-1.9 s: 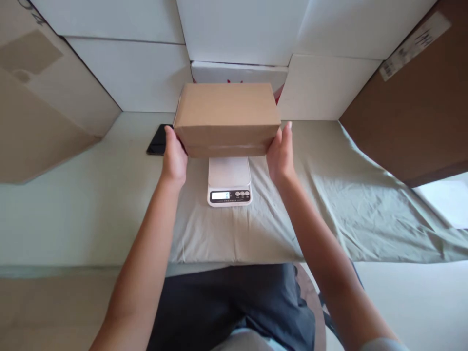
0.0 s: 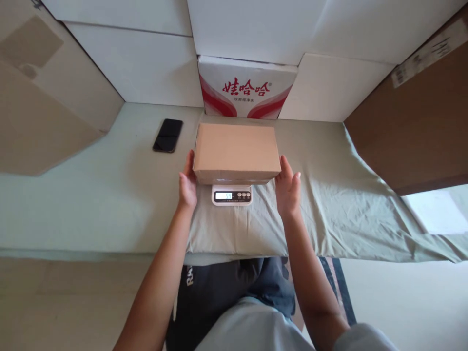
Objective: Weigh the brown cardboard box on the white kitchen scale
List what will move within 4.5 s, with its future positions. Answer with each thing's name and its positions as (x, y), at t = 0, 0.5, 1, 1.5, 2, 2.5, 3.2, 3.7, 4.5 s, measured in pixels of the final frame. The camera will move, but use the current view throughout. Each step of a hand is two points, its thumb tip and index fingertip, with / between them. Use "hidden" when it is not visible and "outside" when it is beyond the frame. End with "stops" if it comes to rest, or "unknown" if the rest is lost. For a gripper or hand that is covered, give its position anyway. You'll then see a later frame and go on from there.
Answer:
brown cardboard box: (236, 153) (236, 153) (236, 153) (235, 149) (233, 135) (232, 124) (233, 125) (236, 120) (239, 149)
left hand: (177, 172)/(193, 152) (178, 167)/(196, 152) (175, 166)/(191, 147) (183, 156)/(203, 147) unknown
right hand: (299, 170)/(279, 155) (297, 170)/(281, 152) (284, 165)/(263, 150) (284, 159)/(264, 143) unknown

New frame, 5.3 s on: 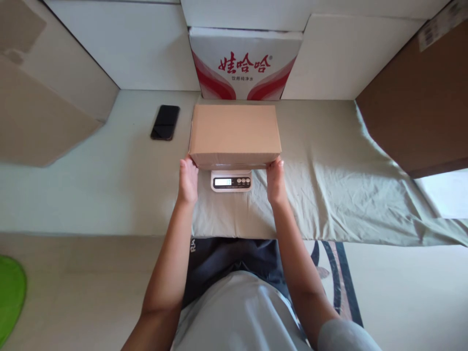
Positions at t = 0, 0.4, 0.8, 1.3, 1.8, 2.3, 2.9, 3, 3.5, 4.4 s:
left hand: (178, 158)/(203, 149) (177, 158)/(203, 149) (177, 158)/(202, 148) (174, 160)/(195, 145) (167, 165)/(186, 146) (165, 168)/(185, 149) (167, 170)/(184, 152) (167, 171)/(183, 152) (171, 171)/(188, 151) (181, 170)/(198, 150)
right hand: (282, 161)/(269, 143) (282, 159)/(270, 141) (281, 159)/(270, 141) (285, 163)/(275, 144) (294, 170)/(285, 151) (296, 172)/(283, 153) (293, 173)/(279, 155) (292, 173)/(278, 156) (287, 175)/(274, 156) (282, 175)/(274, 155)

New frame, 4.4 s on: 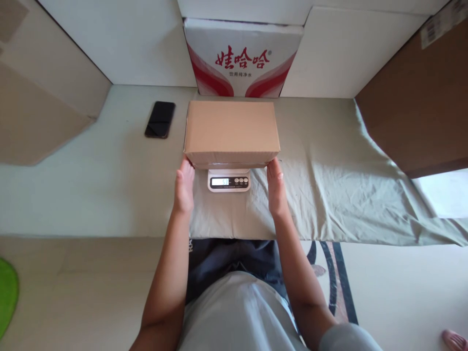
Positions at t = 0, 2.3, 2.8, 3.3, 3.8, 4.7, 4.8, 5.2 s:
brown cardboard box: (232, 134) (232, 104) (232, 104) (232, 105) (231, 96) (233, 136) stops
left hand: (176, 170)/(194, 149) (188, 110)/(206, 106) (190, 112)/(205, 106) (188, 113)/(202, 105) (182, 108)/(201, 98) (174, 162)/(195, 142) stops
right hand: (280, 175)/(272, 154) (275, 111)/(263, 101) (270, 113)/(262, 106) (266, 118)/(263, 114) (270, 112)/(265, 103) (275, 161)/(270, 142) stops

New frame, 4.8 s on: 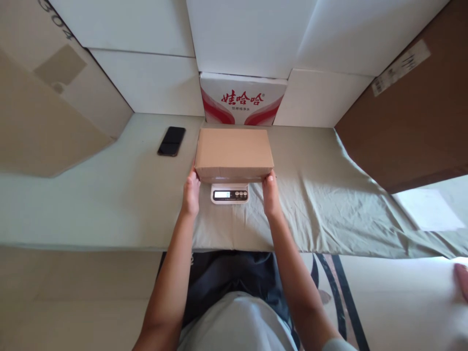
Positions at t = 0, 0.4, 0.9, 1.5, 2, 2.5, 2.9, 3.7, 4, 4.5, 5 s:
left hand: (186, 176)/(203, 160) (186, 176)/(203, 161) (186, 176)/(202, 160) (174, 173)/(187, 153) (183, 164)/(198, 148) (179, 172)/(194, 149) (178, 167)/(199, 148) (181, 169)/(197, 150) (181, 171)/(195, 150) (184, 171)/(202, 153) (185, 173)/(205, 158)
right hand: (271, 176)/(266, 161) (269, 177)/(266, 161) (269, 176)/(266, 161) (274, 177)/(274, 162) (281, 164)/(273, 151) (282, 165)/(273, 149) (283, 164)/(274, 149) (282, 165)/(271, 150) (283, 165)/(271, 149) (281, 165)/(269, 150) (274, 173)/(266, 154)

